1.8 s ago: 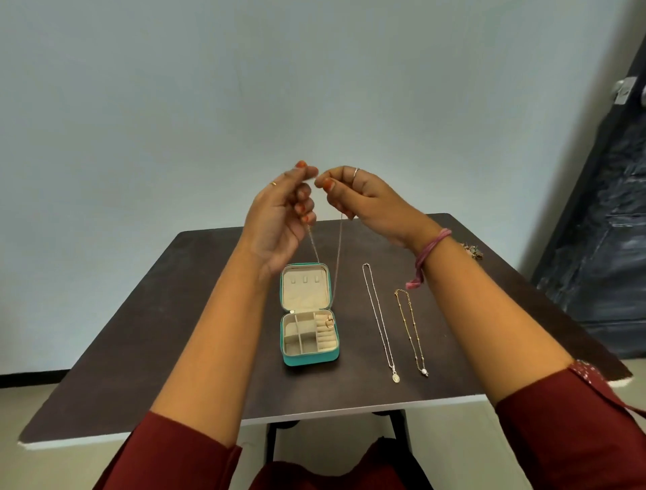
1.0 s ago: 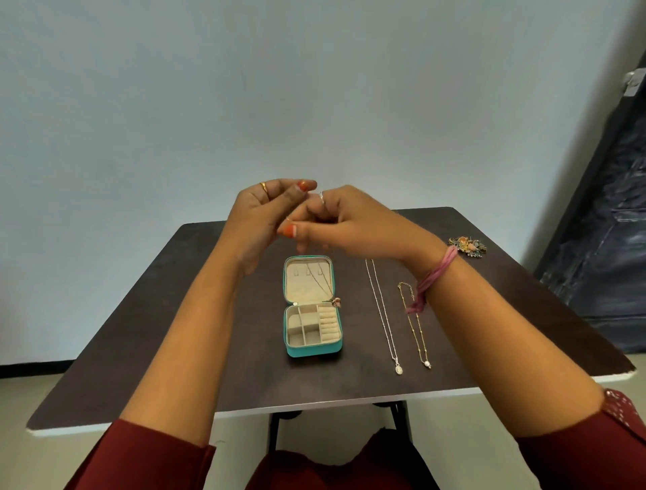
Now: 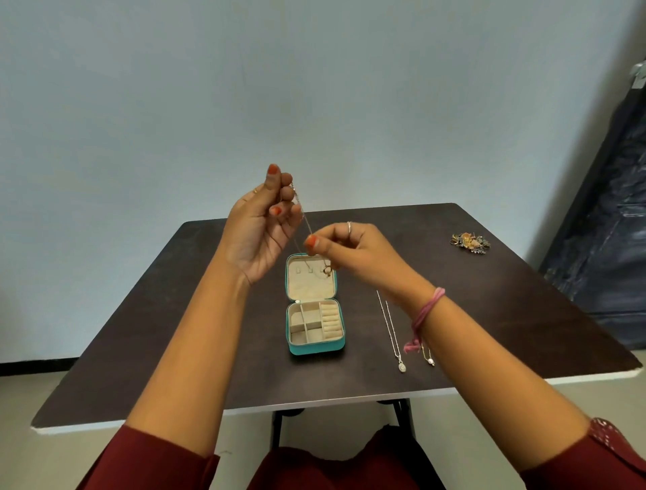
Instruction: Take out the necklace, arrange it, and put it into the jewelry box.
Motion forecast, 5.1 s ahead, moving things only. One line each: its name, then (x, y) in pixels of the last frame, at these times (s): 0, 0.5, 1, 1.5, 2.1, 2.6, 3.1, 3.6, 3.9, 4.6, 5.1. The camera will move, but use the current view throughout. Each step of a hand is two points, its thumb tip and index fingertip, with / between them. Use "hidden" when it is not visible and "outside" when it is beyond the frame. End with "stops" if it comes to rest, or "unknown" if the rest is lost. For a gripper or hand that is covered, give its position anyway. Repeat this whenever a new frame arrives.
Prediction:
rose gold pendant necklace: (310, 240) (311, 260) (325, 258) (326, 268) (319, 274) (317, 259) (310, 247) (304, 231) (317, 234) (319, 261) (330, 260)
left hand: (277, 168)/(292, 178) (311, 211)/(323, 209) (329, 222)/(328, 256) (310, 208)/(341, 268) (311, 222)/(311, 276) (291, 217)/(306, 228) (294, 203)/(323, 218) (288, 199)/(316, 211) (311, 219)/(317, 247) (317, 210)/(337, 260) (313, 215)/(348, 254)
right hand: (309, 241)/(305, 246) (307, 242)/(305, 250) (329, 228)/(329, 238) (327, 252)/(315, 251) (328, 260)/(322, 264) (320, 258)/(312, 256) (325, 230)/(311, 221) (312, 241)/(305, 229) (333, 217)/(329, 214) (324, 237)/(316, 239) (335, 231)/(326, 231)

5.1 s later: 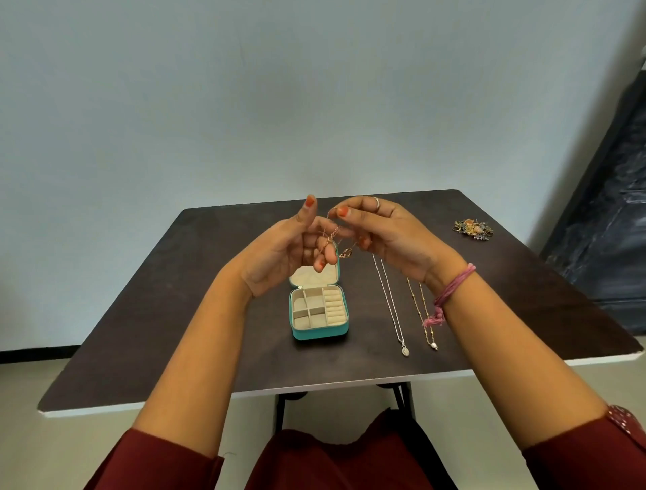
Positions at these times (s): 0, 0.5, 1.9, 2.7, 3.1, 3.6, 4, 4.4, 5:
rose gold pendant necklace: (336, 242) (326, 224) (315, 254) (288, 225) (302, 253) (301, 274) stops
left hand: (320, 195)/(354, 237) (279, 194)/(349, 209) (273, 208)/(319, 241) (291, 238)/(291, 228) (265, 267)/(264, 262) (289, 270)/(282, 258) stops
right hand: (340, 214)/(332, 214) (339, 229)/(325, 227) (320, 234)/(314, 234) (286, 207)/(284, 211) (295, 231)/(292, 234) (300, 255)/(301, 252) (300, 252)/(300, 249) (296, 246)/(296, 242) (298, 249)/(298, 231)

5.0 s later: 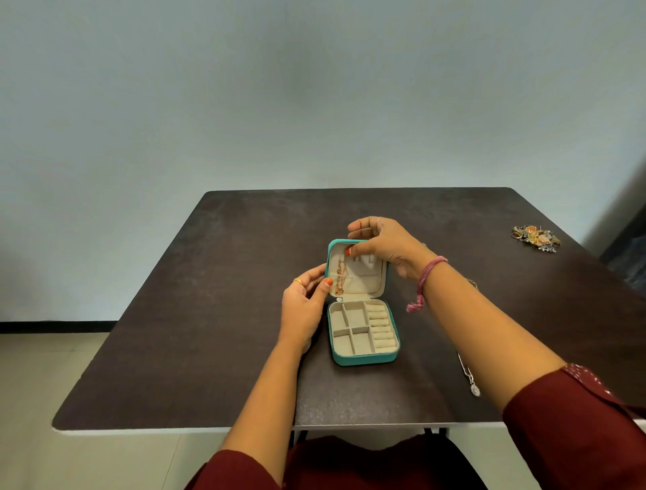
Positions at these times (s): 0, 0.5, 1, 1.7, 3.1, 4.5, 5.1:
silver necklace with oval pendant: (467, 374) (467, 374) (467, 374) (450, 310) hidden hidden hidden
left hand: (328, 280)/(326, 265) (325, 280)/(324, 270) (323, 275)/(321, 266) (302, 270)/(310, 267) (489, 145)/(530, 161) (474, 156)/(516, 179) (457, 93)/(505, 84)
right hand: (347, 255)/(347, 233) (427, 245)/(423, 238) (432, 249)/(428, 243) (426, 244)/(426, 254) (535, 110)/(529, 127) (552, 104)/(520, 134) (480, 243)/(462, 251)

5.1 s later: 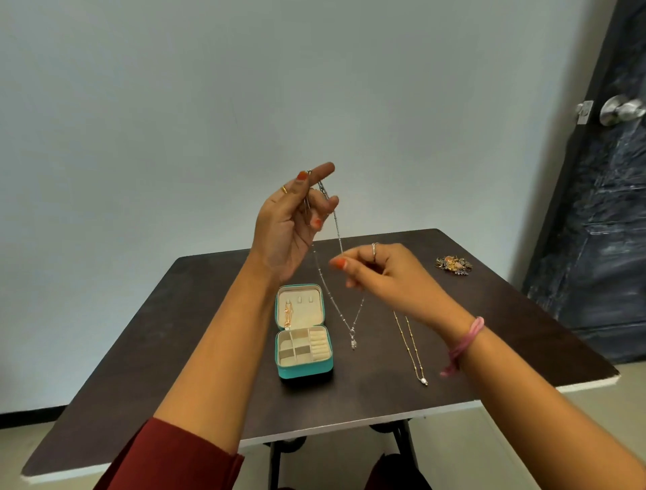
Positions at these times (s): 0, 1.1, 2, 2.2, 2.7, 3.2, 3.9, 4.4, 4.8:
silver necklace with oval pendant: (336, 261) (344, 256) (350, 264) (352, 255) (359, 288) (346, 275) (323, 270) (319, 268) (318, 271)
left hand: (306, 177)/(333, 170) (320, 194)/(358, 211) (345, 222)/(359, 224) (348, 249)/(359, 226) (342, 277)/(353, 282) (331, 258)/(369, 254) (300, 257)/(329, 243) (299, 258)/(337, 248) (301, 259)/(332, 254)
right hand: (340, 260)/(330, 267) (358, 235)/(352, 242) (350, 256)/(346, 262) (354, 265)/(351, 266) (352, 262)/(352, 278) (360, 251)/(343, 257) (337, 293)/(339, 281) (334, 289)/(333, 280) (326, 293)/(325, 278)

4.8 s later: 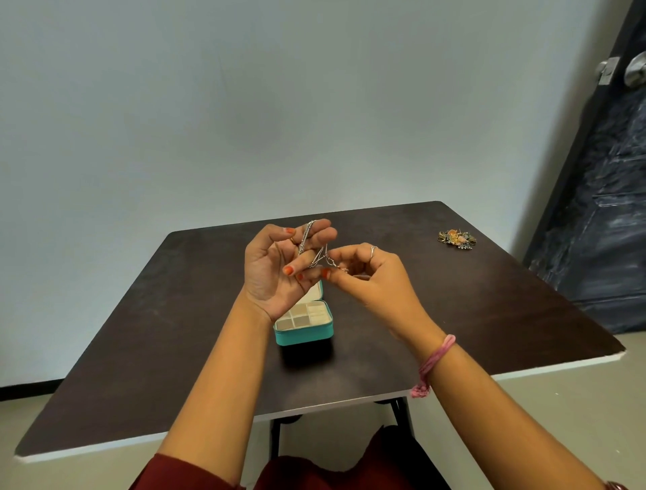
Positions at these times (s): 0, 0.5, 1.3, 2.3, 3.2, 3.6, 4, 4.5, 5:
silver necklace with oval pendant: (316, 248) (319, 244) (327, 247) (325, 248) (321, 238) (321, 237) (324, 232) (310, 231) (316, 244)
left hand: (298, 234)/(332, 228) (305, 230)/(339, 230) (311, 221)/(343, 229) (310, 218)/(346, 227) (295, 223)/(339, 214) (301, 221)/(341, 215) (314, 232)/(351, 206) (313, 225)/(341, 203) (311, 226)/(330, 227)
right hand: (325, 271)/(324, 255) (331, 263)/(329, 254) (345, 261)/(344, 258) (338, 275)/(336, 272) (309, 272)/(319, 264) (337, 265)/(334, 257) (337, 267)/(329, 254) (321, 282)/(315, 258) (333, 220)/(316, 210)

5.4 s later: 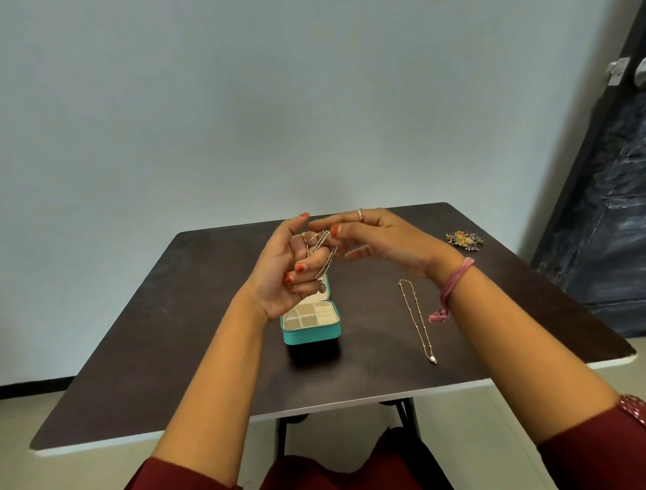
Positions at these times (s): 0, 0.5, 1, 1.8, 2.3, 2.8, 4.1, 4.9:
silver necklace with oval pendant: (323, 255) (317, 266) (307, 258) (312, 253) (307, 243) (306, 238) (304, 275) (306, 286)
left hand: (312, 216)/(341, 247) (314, 220)/(343, 270) (270, 210)/(323, 244) (317, 256)/(314, 244) (306, 249)/(308, 234) (308, 257)/(303, 251) (286, 292)/(274, 280) (285, 300)/(281, 285)
right hand: (334, 229)/(312, 227) (328, 246)/(324, 251) (327, 236)/(313, 229) (317, 242)/(313, 243) (307, 223)/(302, 230) (302, 218)/(302, 218) (298, 256)/(298, 254) (304, 272)/(302, 265)

